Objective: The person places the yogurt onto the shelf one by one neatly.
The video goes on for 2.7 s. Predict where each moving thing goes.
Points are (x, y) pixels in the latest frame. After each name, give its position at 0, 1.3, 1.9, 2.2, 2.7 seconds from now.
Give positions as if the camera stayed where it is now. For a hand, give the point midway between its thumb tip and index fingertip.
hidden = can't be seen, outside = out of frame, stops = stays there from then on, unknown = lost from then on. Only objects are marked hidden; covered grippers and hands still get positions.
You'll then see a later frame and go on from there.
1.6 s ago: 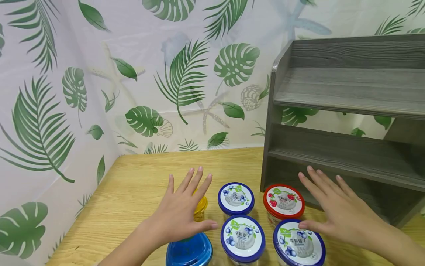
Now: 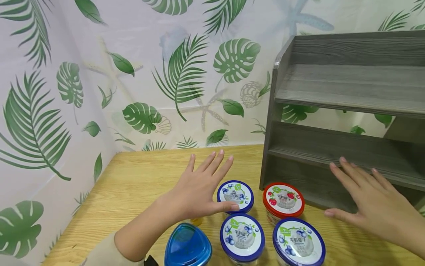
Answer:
right hand: (325, 183) (341, 182) (354, 182) (358, 180) (367, 177)

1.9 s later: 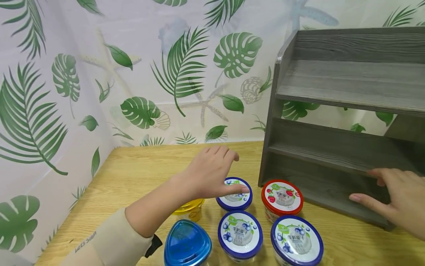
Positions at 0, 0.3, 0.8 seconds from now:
left hand: (246, 171) (250, 168) (248, 162)
right hand: (354, 180) (359, 179) (368, 176)

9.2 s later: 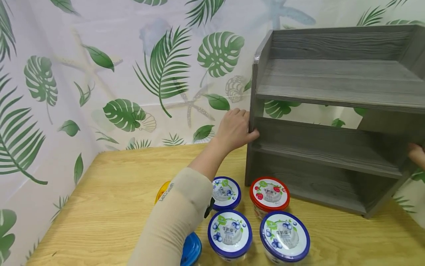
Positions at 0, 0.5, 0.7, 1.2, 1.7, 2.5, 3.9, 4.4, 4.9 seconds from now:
gray wooden shelf: (335, 118) (331, 118) (331, 118) (330, 118) (325, 118) (317, 118) (306, 116) (301, 115) (296, 114)
left hand: (254, 128) (251, 127) (249, 128) (248, 129) (245, 130) (239, 131) (231, 132) (228, 132) (226, 133)

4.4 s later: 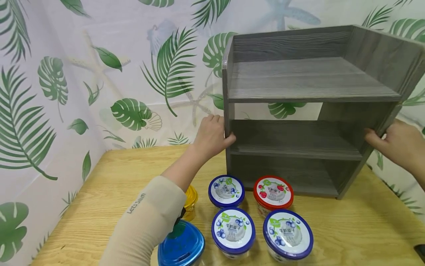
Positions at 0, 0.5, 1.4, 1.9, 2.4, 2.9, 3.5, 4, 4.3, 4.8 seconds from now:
gray wooden shelf: (305, 115) (300, 114) (291, 114) (283, 114) (276, 114) (269, 114) (262, 113) (257, 113) (255, 113) (253, 113)
left hand: (232, 132) (230, 132) (223, 134) (218, 134) (212, 135) (207, 135) (201, 135) (197, 135) (196, 136) (194, 136)
right hand: (365, 131) (360, 129) (349, 128) (342, 130) (333, 127) (326, 126) (320, 127) (316, 127) (314, 127) (311, 126)

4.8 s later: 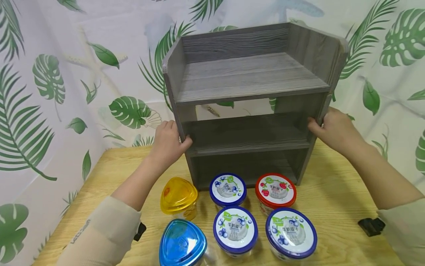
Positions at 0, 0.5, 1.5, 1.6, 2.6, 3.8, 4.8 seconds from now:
gray wooden shelf: (254, 110) (248, 110) (242, 110) stops
left hand: (194, 134) (189, 135) (185, 134) (185, 134) (182, 135) stops
right hand: (313, 122) (307, 123) (300, 121) (300, 121) (298, 121) (297, 120) (297, 125)

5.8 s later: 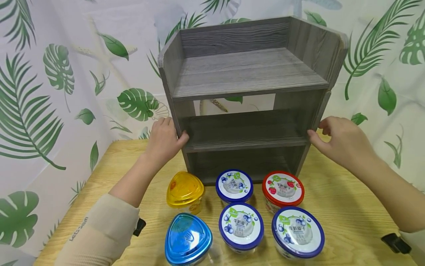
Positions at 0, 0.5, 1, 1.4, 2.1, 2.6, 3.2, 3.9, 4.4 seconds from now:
right hand: (314, 132) (309, 141) (302, 156) (294, 172) (285, 211) (291, 234) (303, 246) (307, 251) (307, 252)

